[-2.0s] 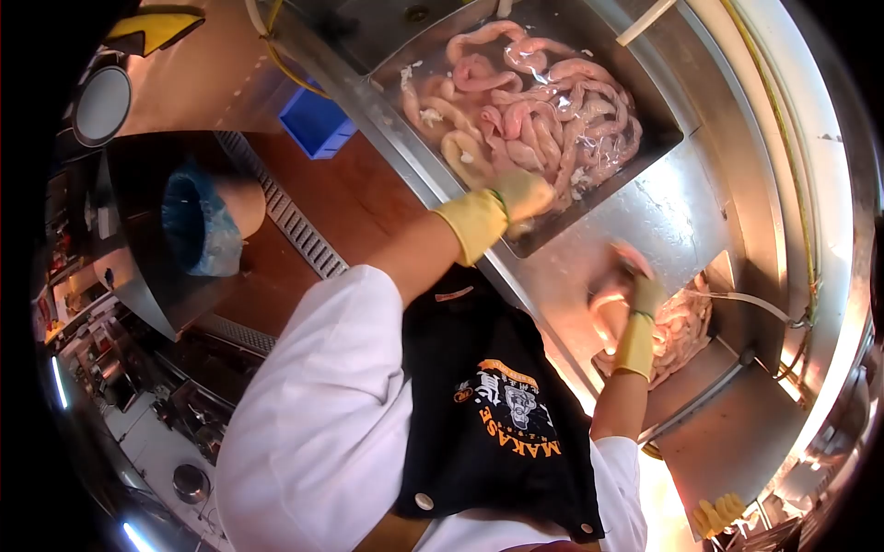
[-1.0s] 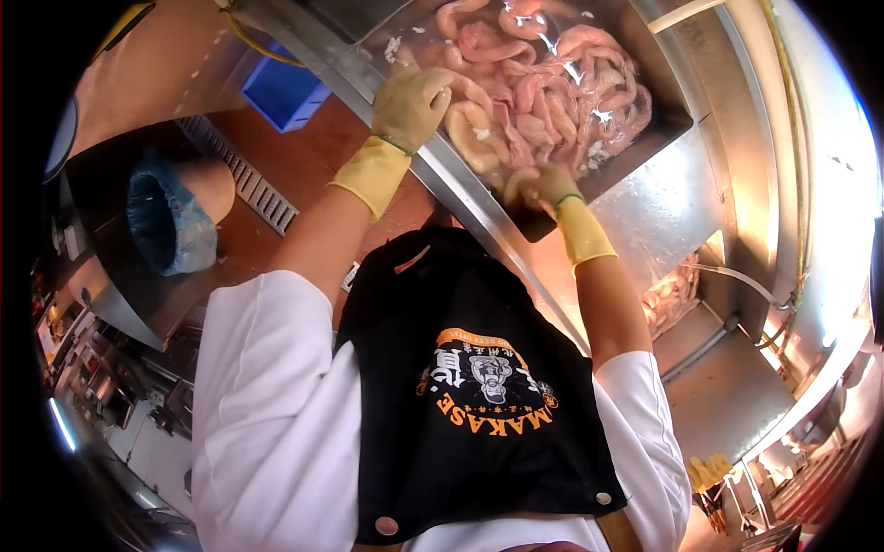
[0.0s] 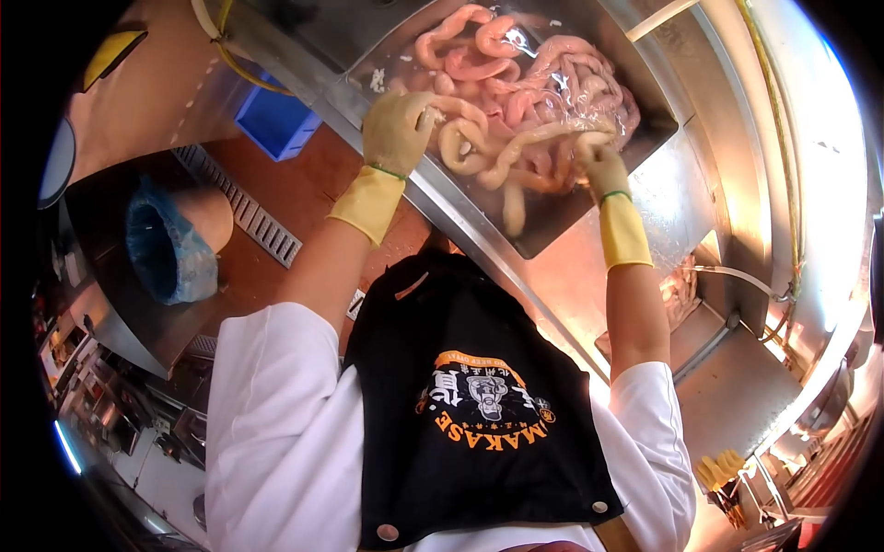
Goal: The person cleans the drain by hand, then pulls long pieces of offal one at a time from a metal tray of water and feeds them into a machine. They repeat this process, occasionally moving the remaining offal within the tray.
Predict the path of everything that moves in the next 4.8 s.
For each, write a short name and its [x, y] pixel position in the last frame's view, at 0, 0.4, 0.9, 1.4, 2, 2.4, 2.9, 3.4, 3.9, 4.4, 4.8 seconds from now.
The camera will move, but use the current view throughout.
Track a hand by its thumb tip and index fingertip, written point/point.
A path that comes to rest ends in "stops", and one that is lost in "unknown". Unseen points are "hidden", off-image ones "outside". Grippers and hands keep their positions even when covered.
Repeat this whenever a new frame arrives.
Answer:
pile of raw intestines: [525, 103] [517, 102] [519, 90] [522, 108] [515, 104] [494, 113] [489, 105] [476, 110] [466, 104] [467, 114] [473, 102]
left hand: [431, 109]/[436, 101] [414, 104]/[416, 94] [413, 104]/[416, 94] [413, 103]/[419, 91] [416, 108]/[420, 95] [416, 106]/[421, 94] [414, 109]/[418, 98] [412, 110]/[412, 108] [410, 110]/[413, 107] [398, 105]/[399, 84] [379, 107]/[376, 80]
right hand: [582, 156]/[584, 152] [562, 139]/[573, 132] [472, 155]/[470, 147] [606, 127]/[606, 123] [502, 171]/[499, 164] [588, 114]/[586, 119] [513, 144]/[509, 143] [525, 104]/[528, 88] [480, 195]/[479, 190] [503, 140]/[506, 135] [430, 142]/[429, 137]

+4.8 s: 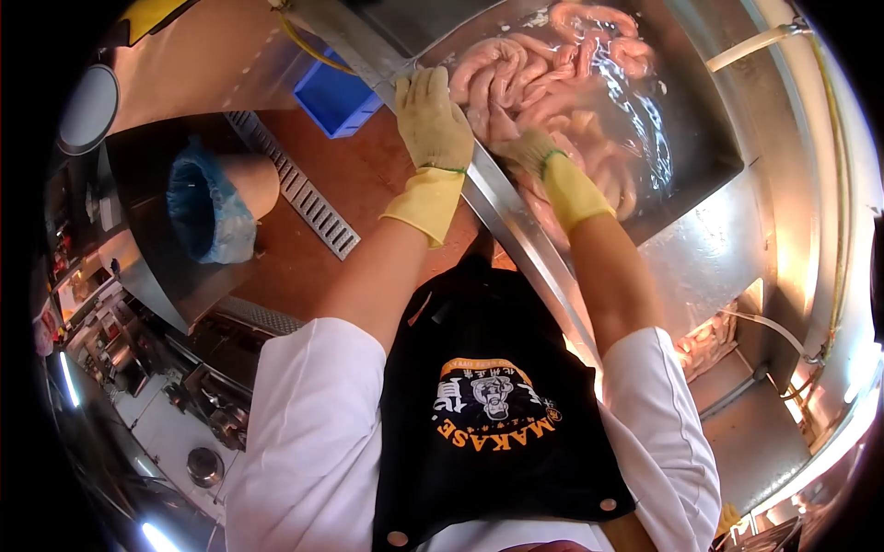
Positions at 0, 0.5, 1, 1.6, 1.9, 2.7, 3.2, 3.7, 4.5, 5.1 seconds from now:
long pink intestine strands: [532, 117] [639, 182] [672, 270] [673, 287] [667, 279] [669, 292] [687, 283] [668, 282] [672, 268] [677, 269]
left hand: [447, 99]/[448, 70] [591, 197]/[594, 172] [671, 259]/[667, 254] [669, 238]/[666, 234] [644, 231]/[640, 222] [650, 251]/[644, 245] [656, 247]/[650, 241] [657, 244]/[644, 237] stops
right hand: [495, 143]/[493, 137] [652, 221]/[644, 216] [660, 315]/[664, 312] [690, 405]/[694, 405] [690, 304]/[708, 284] [697, 368]/[701, 366] [661, 259]/[668, 238] [684, 370]/[691, 366] [678, 306]/[681, 296] [679, 305]/[692, 289]

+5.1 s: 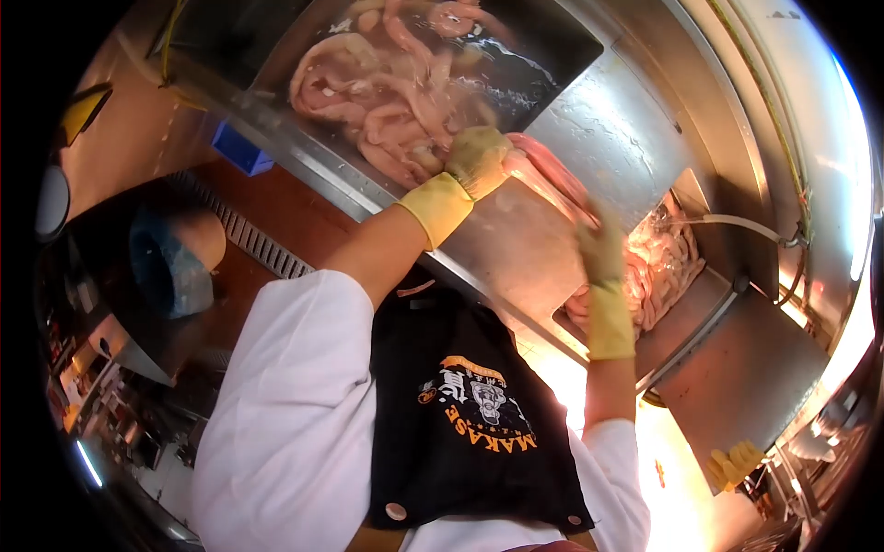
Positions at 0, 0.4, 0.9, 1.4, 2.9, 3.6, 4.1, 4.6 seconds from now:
long pink intestine strands: [555, 179] [550, 182] [573, 206] [544, 176] [563, 199] [577, 204] [574, 196] [600, 215]
right hand: [577, 220]/[588, 197] [557, 217]/[564, 207] [673, 312]/[681, 306] [554, 200]/[554, 193] [658, 273]/[671, 261] [661, 340]/[667, 326] [517, 174]/[518, 158] [656, 323]/[660, 312]

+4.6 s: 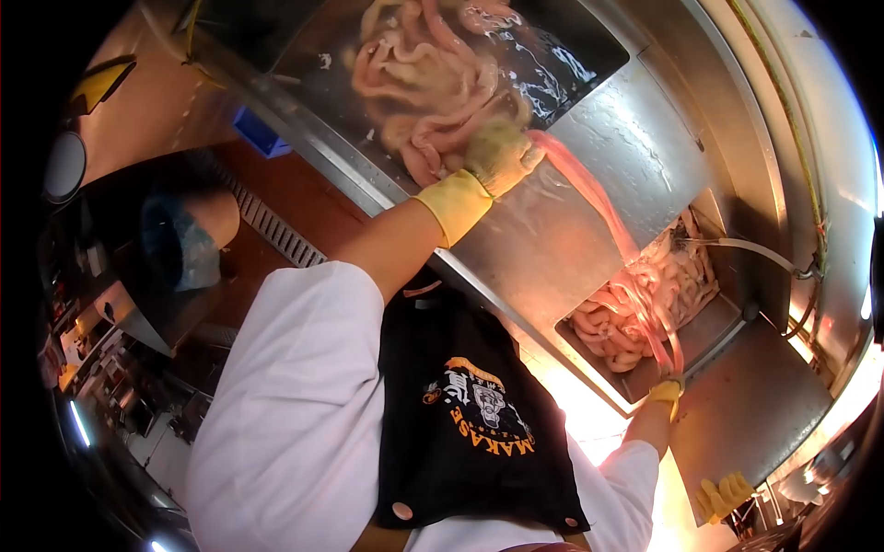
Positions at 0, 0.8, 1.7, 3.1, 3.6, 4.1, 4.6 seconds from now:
long pink intestine strands: [615, 228] [520, 170] [579, 236] hidden hidden hidden hidden
long pink intestine piece: hidden hidden hidden [454, 156] [533, 193] [604, 238] [536, 163]
left hand: [540, 151]/[525, 151] [515, 151]/[517, 139] [517, 146]/[520, 111] [455, 162]/[454, 157] [530, 165]/[522, 166] [539, 144]/[522, 147] [535, 156]/[525, 152]
right hand: [661, 344]/[666, 333] [524, 178]/[529, 178] [508, 177]/[514, 155] [454, 153]/[453, 123] [520, 225]/[525, 216] [670, 363]/[678, 356] [545, 180]/[550, 159]

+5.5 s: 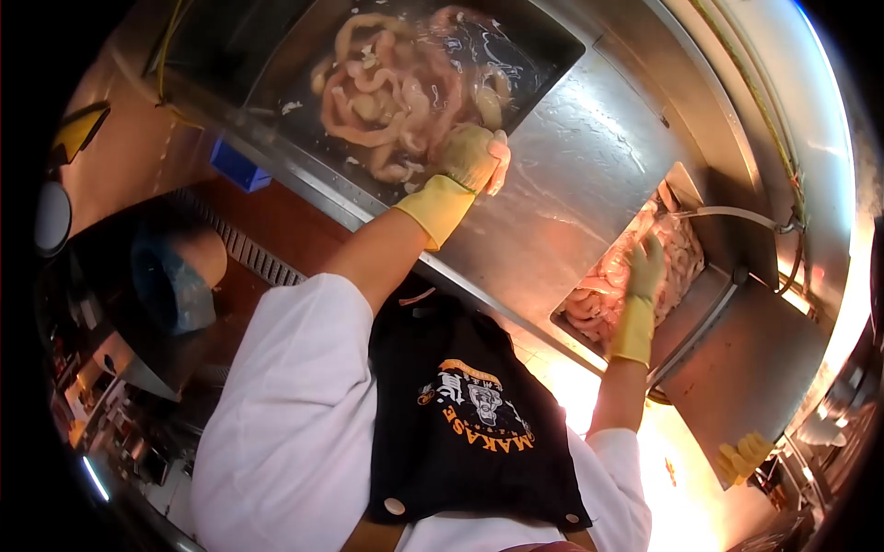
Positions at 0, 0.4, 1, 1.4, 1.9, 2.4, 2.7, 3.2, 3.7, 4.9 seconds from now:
long pink intestine piece: [497, 160] [499, 174] [494, 197] [538, 165] [550, 211] [551, 189] [577, 222] [570, 232] [580, 214] hidden
left hand: [505, 149]/[495, 171] [497, 168]/[489, 165] [516, 166]/[505, 164] [515, 154]/[497, 154] [514, 151]/[507, 151] [512, 158]/[499, 164] [507, 164]/[503, 166] [514, 161]/[498, 162] [515, 159]/[500, 161] [341, 134]/[337, 123]
right hand: [631, 250]/[640, 238] [502, 158]/[503, 149] [515, 174]/[512, 163] [563, 193]/[564, 185] [630, 261]/[643, 251] [588, 212]/[589, 204] [642, 306]/[652, 300] [514, 181]/[515, 165] [641, 258]/[640, 254] [404, 160]/[415, 132]

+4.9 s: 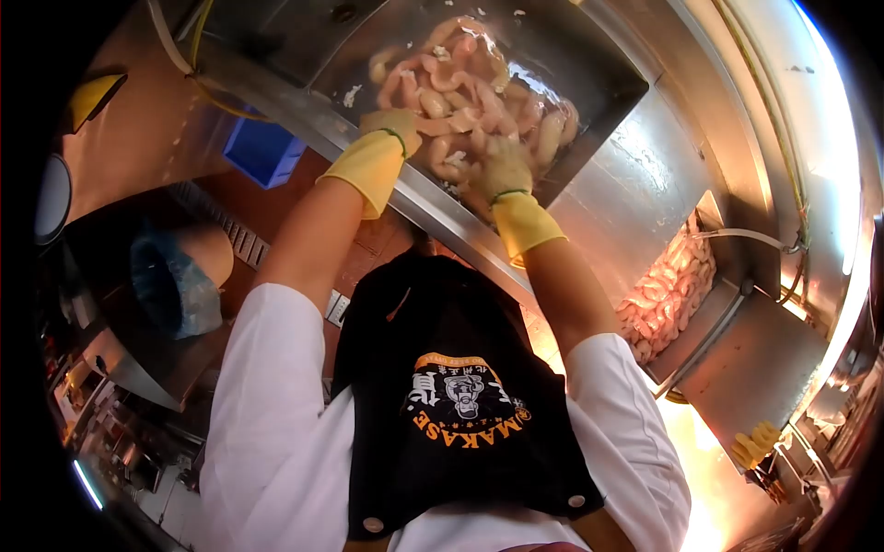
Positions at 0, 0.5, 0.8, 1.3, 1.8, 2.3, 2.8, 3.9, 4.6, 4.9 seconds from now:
pile of raw intestines: [470, 103] [472, 102] [468, 106] [468, 83] [495, 124] stops
long pale yellowish intestine piece: hidden hidden hidden [442, 62] [594, 211] [593, 245] [568, 212] [574, 212] [598, 222] [574, 205]
left hand: [420, 134]/[412, 123] [476, 135]/[472, 124] [429, 95]/[420, 88] [431, 109]/[432, 85] [552, 168]/[572, 143] [550, 179]/[543, 174] [559, 194]/[559, 168] [564, 187]/[551, 189] [557, 188]/[550, 189] [556, 190]/[551, 193]
right hand: [482, 169]/[493, 143] [484, 184]/[487, 173] [529, 81]/[535, 87] [451, 139]/[452, 127] [625, 233]/[622, 228] [662, 303]/[662, 301] [575, 218]/[575, 211] [581, 226]/[582, 220] [640, 241]/[650, 227] [586, 218]/[589, 211]

